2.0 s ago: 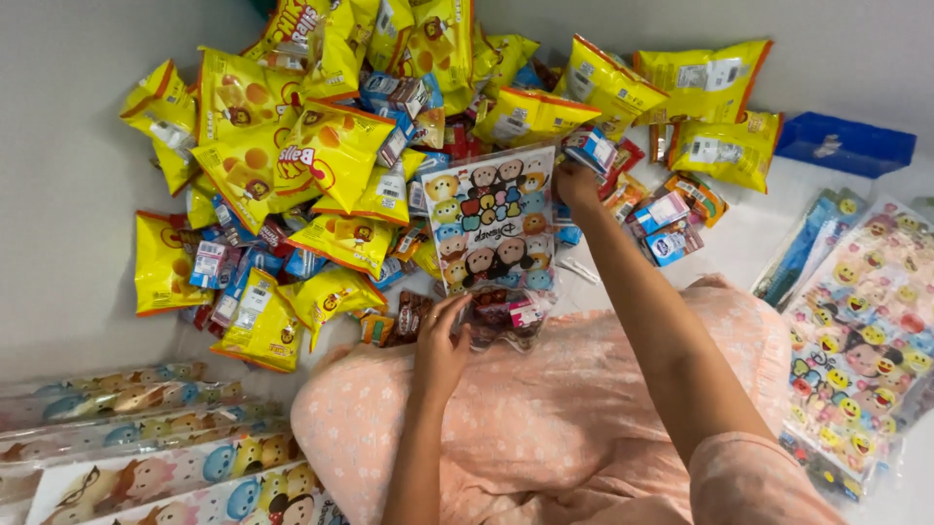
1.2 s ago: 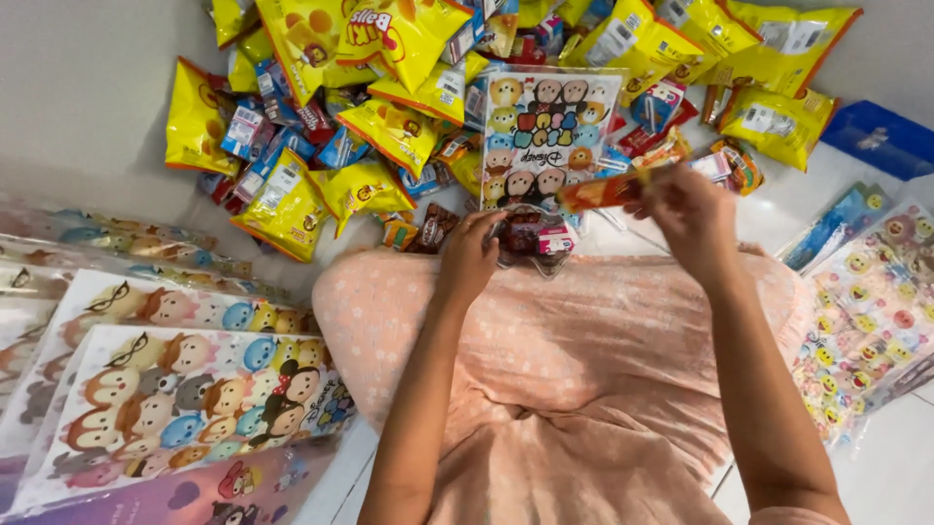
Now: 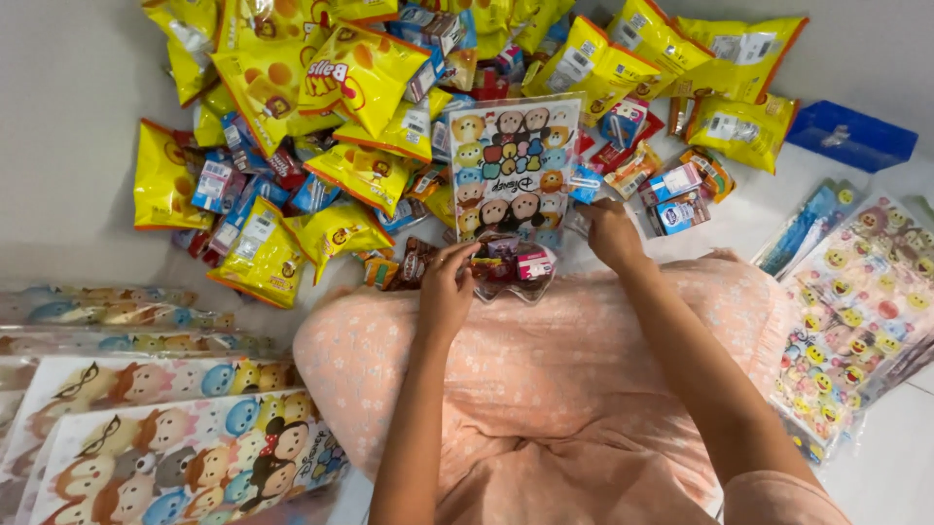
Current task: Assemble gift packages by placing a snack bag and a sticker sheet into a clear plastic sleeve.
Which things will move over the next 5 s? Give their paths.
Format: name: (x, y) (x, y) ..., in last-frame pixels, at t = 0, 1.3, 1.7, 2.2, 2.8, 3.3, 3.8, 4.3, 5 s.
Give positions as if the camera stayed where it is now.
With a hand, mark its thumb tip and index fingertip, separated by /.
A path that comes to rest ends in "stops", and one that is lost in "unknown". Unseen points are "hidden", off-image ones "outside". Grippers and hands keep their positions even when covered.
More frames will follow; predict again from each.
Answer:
small pink wrapped candy: hidden hidden hidden (625, 180) hidden hidden (608, 213) (519, 257) hidden
left hand: (465, 272)/(480, 242) (469, 269)/(483, 240) (468, 267)/(482, 239) (466, 266)/(476, 239) (465, 271)/(475, 243) (466, 272)/(476, 245) (463, 270)/(474, 245) (462, 272)/(473, 249) (464, 282)/(463, 280)
right hand: (595, 219)/(576, 210) (590, 156)/(582, 143) (578, 171)/(576, 141) (639, 179)/(634, 170) (588, 207)/(587, 162) (593, 202)/(596, 194) (596, 214)/(598, 208) (515, 266)/(496, 242) (564, 266)/(564, 259)

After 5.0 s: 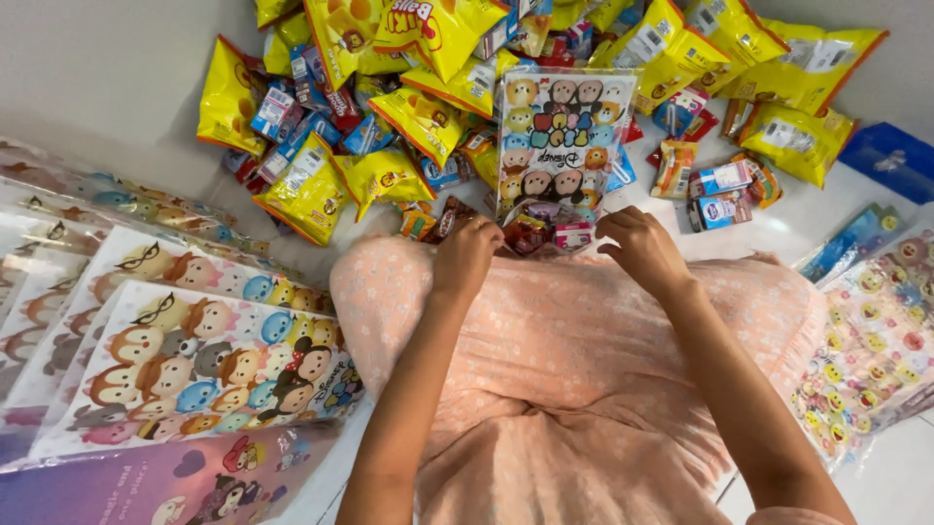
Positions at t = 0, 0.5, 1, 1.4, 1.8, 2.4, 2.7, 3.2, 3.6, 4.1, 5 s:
Disney Tsum Tsum plastic gift bag: (562, 150) (558, 156) (581, 172) (605, 181) (582, 208) (537, 160) (499, 97) (468, 79) (565, 104) (602, 119) (565, 106)
left hand: (497, 248)/(497, 245) (492, 232)/(487, 233) (456, 125)/(458, 114) (467, 94)/(462, 76) (481, 132)/(472, 111) (520, 231)/(492, 230) (499, 196)/(501, 187) (513, 229)/(503, 202) (542, 229)/(528, 213) (574, 222)/(547, 227) (516, 193)/(519, 184)
right hand: (598, 247)/(599, 239) (606, 226)/(610, 226) (732, 122)/(774, 98) (783, 69)/(877, 67) (673, 189)/(728, 120) (555, 247)/(574, 226) (574, 232)/(602, 191) (560, 218)/(583, 182) (585, 220)/(568, 224) (642, 243)/(565, 222) (579, 273)/(597, 220)

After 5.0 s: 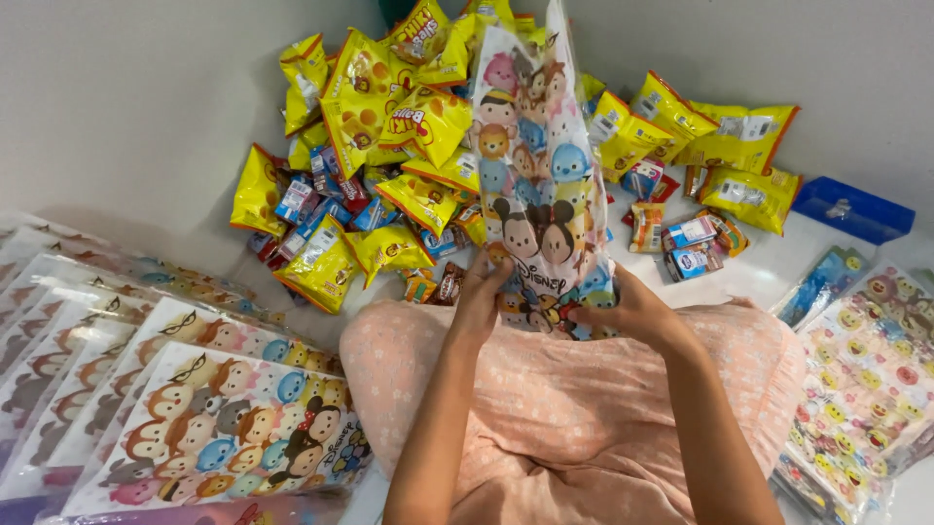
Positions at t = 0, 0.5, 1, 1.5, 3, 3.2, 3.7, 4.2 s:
Disney Tsum Tsum plastic gift bag: (540, 182) (516, 183) (493, 168) (512, 166) (560, 160) (540, 167) (569, 186) (598, 207)
left hand: (506, 256)/(509, 248) (485, 250)/(487, 249) (483, 256)/(488, 252) (527, 291)/(523, 262) (530, 286)/(518, 263) (537, 294)/(522, 281) (533, 285)/(513, 289) (541, 283)/(523, 272)
right hand: (566, 321)/(579, 275) (567, 319)/(584, 269) (583, 317)/(589, 273) (589, 301)/(588, 259) (594, 289)/(602, 256) (581, 298)/(592, 263) (578, 296)/(588, 269) (597, 268)/(607, 261)

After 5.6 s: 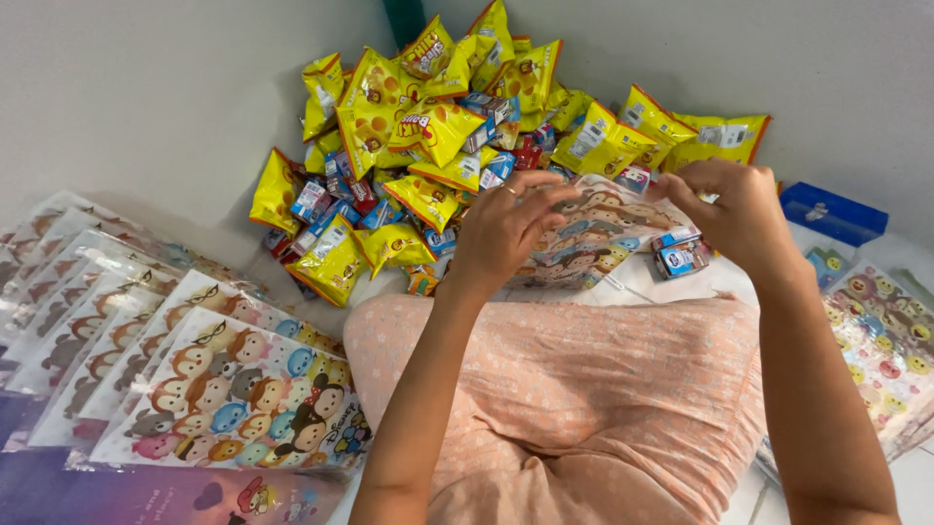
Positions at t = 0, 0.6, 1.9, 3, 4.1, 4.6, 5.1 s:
Disney Tsum Tsum plastic gift bag: (591, 233) (610, 217) (587, 237) (602, 264) (575, 251) (588, 228) (600, 230)
yellow Chiki Balls snack bag: (394, 246) (394, 246) (374, 233) (636, 142) (665, 173) hidden hidden
left hand: (563, 213)/(568, 189) (583, 219)/(580, 197) (386, 237)/(373, 244) (669, 49)/(653, 65) (550, 208)/(544, 208) (535, 197)/(532, 200) (601, 262)/(616, 153)
right hand: (660, 182)/(655, 193) (648, 231)/(651, 165) (658, 208)/(653, 153) (622, 185)/(632, 132) (684, 207)/(689, 157) (697, 209)/(712, 167) (648, 229)/(659, 222)

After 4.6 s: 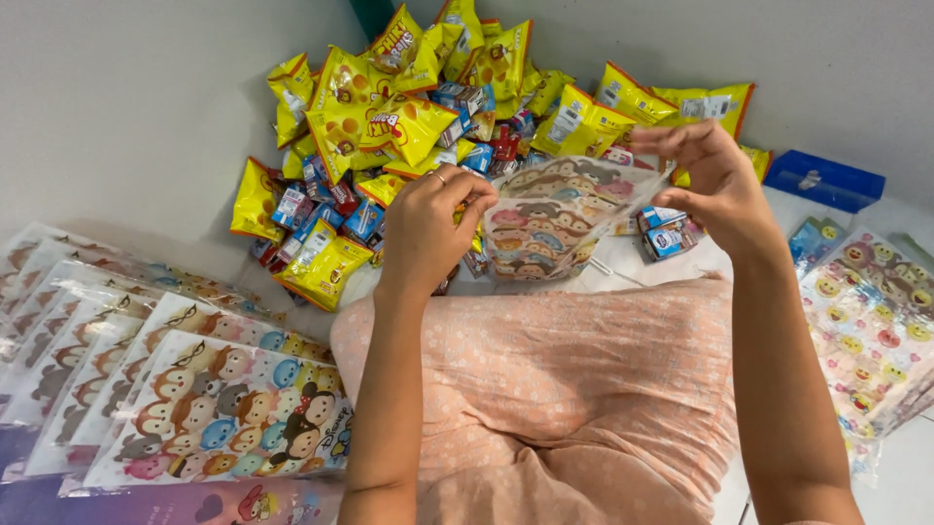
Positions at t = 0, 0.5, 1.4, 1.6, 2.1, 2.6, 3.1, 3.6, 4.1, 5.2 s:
Disney Tsum Tsum plastic gift bag: (558, 219) (577, 217) (328, 277) (224, 303) (264, 427) (286, 406) (275, 417) stops
emoji print clear plastic bag: (868, 328) (868, 328) (868, 328) (868, 328) (868, 328) (868, 328) (868, 328) (868, 328) (868, 328) (927, 287)
left hand: (491, 196)/(488, 199) (570, 254)/(572, 144) unknown
right hand: (655, 197)/(668, 152) (621, 215)/(631, 207) (603, 286)/(602, 273) (598, 296)/(601, 281) (599, 307)/(608, 290) (601, 302)/(610, 284) (602, 296)/(602, 279) (810, 321)/(843, 317) (742, 320)/(796, 324) (813, 345)/(802, 296)

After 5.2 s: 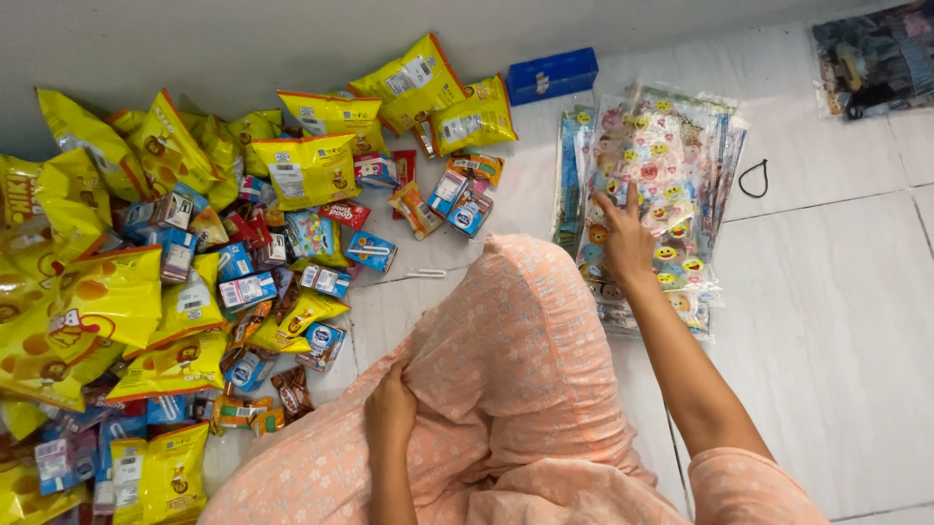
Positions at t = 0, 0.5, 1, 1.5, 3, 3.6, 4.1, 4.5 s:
Disney Tsum Tsum plastic gift bag: hidden hidden hidden (646, 187) (197, 322) (26, 366) (241, 263) (311, 260)
emoji print clear plastic bag: (654, 197) (640, 207) (641, 205) (554, 246) stops
left hand: (398, 387)/(406, 360) (398, 386)/(408, 358) (401, 384)/(409, 359) (401, 386)/(408, 360) (180, 413)/(227, 342) outside (247, 356)/(244, 367) (301, 348)/(287, 349)
right hand: (629, 230)/(597, 196) (589, 220)/(604, 214) (607, 207)/(612, 211) (673, 185)/(664, 194) (263, 303)/(263, 310) (244, 218)/(238, 208) (335, 296)/(305, 251) (365, 299)/(369, 264)

